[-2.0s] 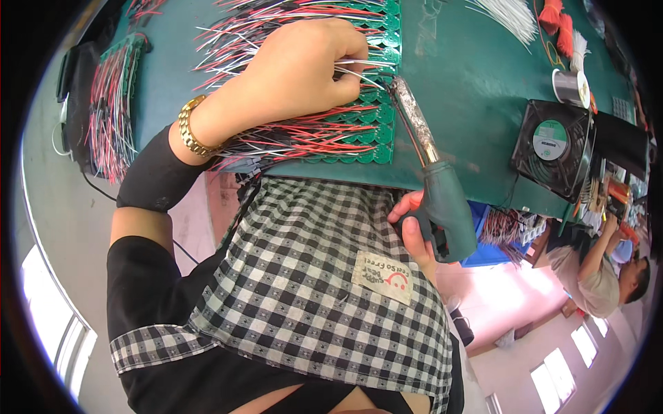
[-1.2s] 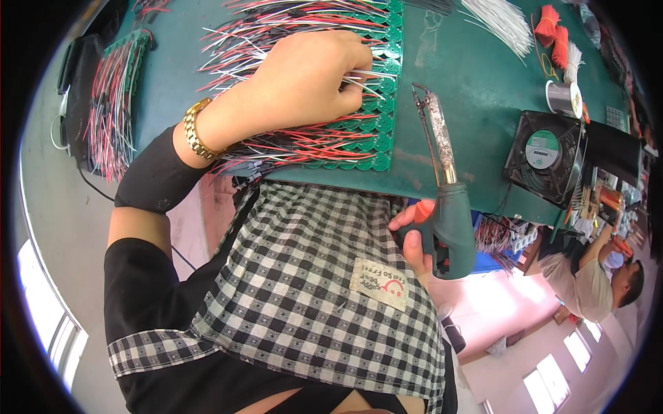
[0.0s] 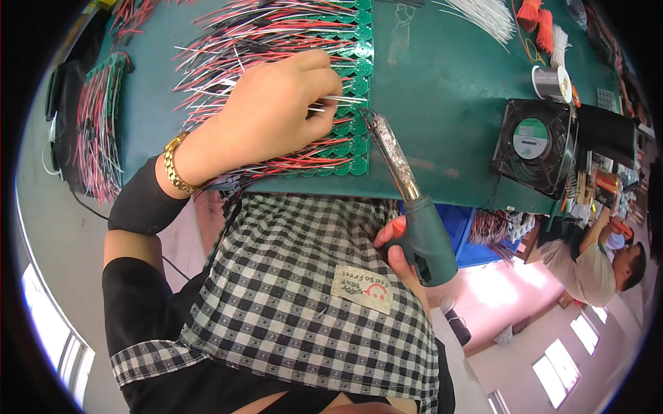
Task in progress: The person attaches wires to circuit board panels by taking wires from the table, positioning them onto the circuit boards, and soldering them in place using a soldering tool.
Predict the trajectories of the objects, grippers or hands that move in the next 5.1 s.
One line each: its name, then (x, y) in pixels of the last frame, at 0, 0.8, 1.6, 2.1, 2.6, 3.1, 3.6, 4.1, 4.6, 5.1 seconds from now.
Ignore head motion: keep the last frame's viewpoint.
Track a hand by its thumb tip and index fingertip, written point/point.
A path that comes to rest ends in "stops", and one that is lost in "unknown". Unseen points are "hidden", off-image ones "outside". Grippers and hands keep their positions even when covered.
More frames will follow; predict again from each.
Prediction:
green soldering gun: (425, 226) (430, 228) (433, 226) (436, 216) (437, 218) (429, 232) (422, 229) (436, 234) (433, 249) (424, 240)
small bunch of white wires: (334, 100) (333, 101) (331, 100) (330, 99) (330, 100) (312, 134) (317, 135) (315, 133) (324, 138) (319, 148)
right hand: (388, 246)/(389, 229) (390, 246)/(394, 225) (393, 244)/(400, 214) (395, 240)/(406, 206) (397, 243)/(410, 206) (393, 254)/(397, 233) (387, 252)/(389, 236) (398, 251)/(403, 231) (397, 255)/(395, 248) (391, 263)/(393, 244)

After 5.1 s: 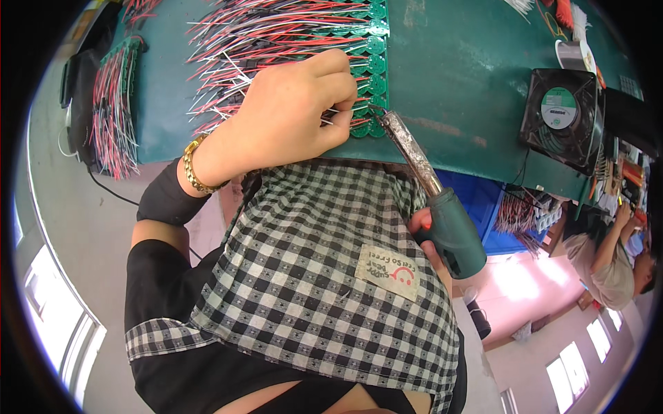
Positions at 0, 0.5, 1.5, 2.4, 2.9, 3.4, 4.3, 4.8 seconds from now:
green soldering gun: (451, 219) (471, 221) (466, 224) (456, 228) (469, 220) (517, 147) (545, 151) (545, 154)
green circuit board panel with wires: (334, 12) (334, 12) (334, 12) (334, 12) (334, 12) (334, 12) (334, 12) outside
small bunch of white wires: (337, 114) (340, 108) (363, 127) (365, 111) (348, 107) hidden hidden hidden
left hand: (336, 109)/(336, 104) (336, 106)/(336, 99) (344, 130)/(357, 121) (347, 108)/(354, 108) (334, 109)/(340, 107) (334, 134)/(349, 127) (336, 104)/(360, 1) outside
right hand: (414, 242)/(417, 223) (433, 239)/(446, 199) (425, 243)/(439, 207) (425, 228)/(427, 219) (425, 241)/(422, 213) (480, 189)/(476, 133) (522, 175)/(513, 127) (517, 177)/(513, 130)

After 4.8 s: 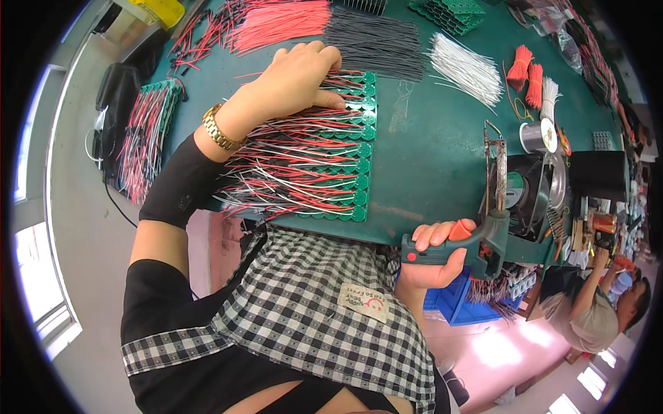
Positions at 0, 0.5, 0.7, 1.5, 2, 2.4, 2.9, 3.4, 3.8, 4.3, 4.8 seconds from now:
green soldering gun: (491, 233) (483, 240) (483, 241) (485, 243) (485, 245) (480, 244) (481, 239) (486, 241) (483, 236) (487, 232) (487, 232)
green circuit board panel with wires: (334, 108) (293, 33) (304, 104) (334, 187) (343, 182) (346, 117) (338, 116) (344, 139) stops
green circuit board panel with wires: (321, 180) (321, 180) (321, 180) (334, 206) (339, 217) (319, 207) stops
left hand: (337, 99)/(335, 66) (256, 52)/(235, 1) (276, 100)/(289, 59) (307, 204)/(331, 151) (315, 225)/(364, 158) (318, 150)/(376, 90) (336, 153)/(359, 106) (341, 161)/(364, 130) (230, 42)/(239, 34) (222, 54)/(226, 48) outside
right hand: (467, 253)/(466, 218) (451, 259)/(457, 222) (452, 258)/(458, 221) (451, 259)/(460, 221) (451, 258)/(459, 222) (446, 259)/(455, 219) (445, 260)/(453, 220) (453, 259)/(460, 221) (453, 251)/(460, 215) stops

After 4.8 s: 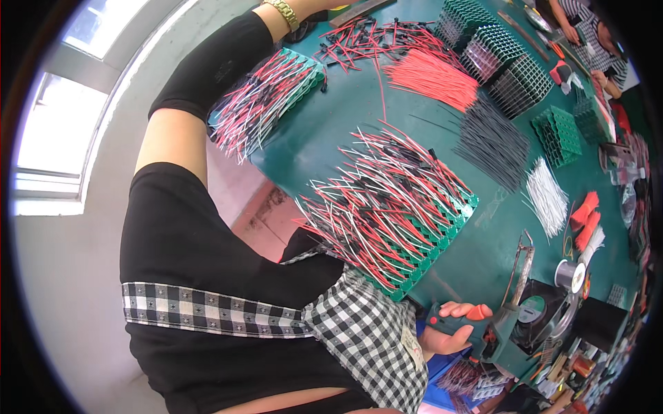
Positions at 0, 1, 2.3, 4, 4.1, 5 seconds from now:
green soldering gun: (501, 327) (500, 324) (497, 320) (479, 318) (480, 319) (471, 310)
single red wire: hidden (388, 42) (489, 156) (464, 203) stops
left hand: outside (385, 35)/(381, 29) (493, 147)/(491, 143) (465, 202)/(467, 197) stops
right hand: (473, 330)/(489, 304) (469, 330)/(487, 303) (466, 324)/(482, 300) (437, 322)/(453, 304) (438, 323)/(457, 304) (429, 318)/(440, 304)

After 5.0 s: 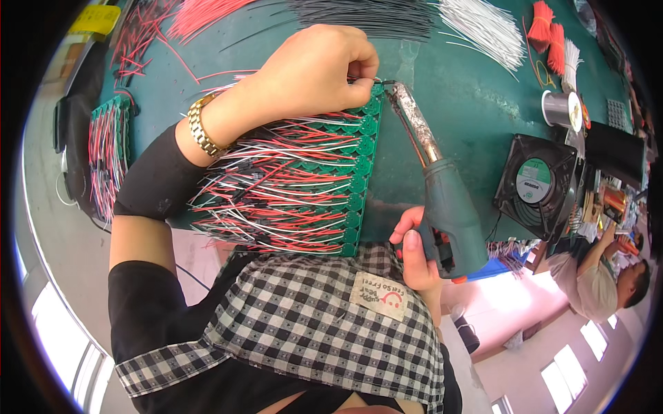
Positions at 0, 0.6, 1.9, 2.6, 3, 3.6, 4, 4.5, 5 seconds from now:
green soldering gun: (450, 202) (491, 213) (486, 195) (451, 214) (442, 207) (443, 219) (441, 211) (440, 212) (410, 197)
single black wire: hidden hidden outside (358, 79) (363, 88) (358, 87) (358, 91) (357, 91) hidden
left hand: (362, 82)/(361, 74) (359, 76)/(357, 70) outside (355, 83)/(354, 77) (353, 84)/(353, 79) (353, 84)/(351, 80) (354, 87)/(353, 83) (353, 88)/(352, 85) (343, 74)/(341, 74)
right hand: (400, 236)/(405, 212) (447, 234)/(456, 193) (449, 221)/(453, 185) (404, 242)/(418, 206) (395, 234)/(400, 224) (396, 235)/(403, 224) (394, 238)/(404, 210) (392, 238)/(406, 208) (381, 226)/(409, 199)

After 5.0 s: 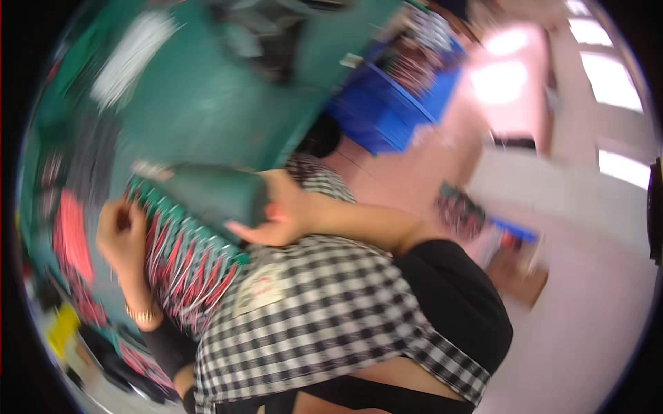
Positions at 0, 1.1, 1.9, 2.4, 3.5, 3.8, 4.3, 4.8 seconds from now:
green soldering gun: (218, 193) (195, 171) (185, 169) (187, 177) (185, 184) (188, 186) (191, 188) (191, 192)
left hand: (130, 206)/(129, 208) (103, 191)/(99, 190) (101, 192)/(98, 192) (102, 193)/(98, 191) (96, 202)/(96, 204) (99, 204)/(97, 202) (70, 224)/(70, 221) (115, 206)/(113, 204)
right hand: (234, 232)/(220, 194) (208, 211)/(186, 178) (203, 218)/(182, 180) (207, 223)/(187, 184) (209, 227)/(190, 191) (211, 229)/(189, 193) (216, 233)/(193, 197) (218, 233)/(197, 193)

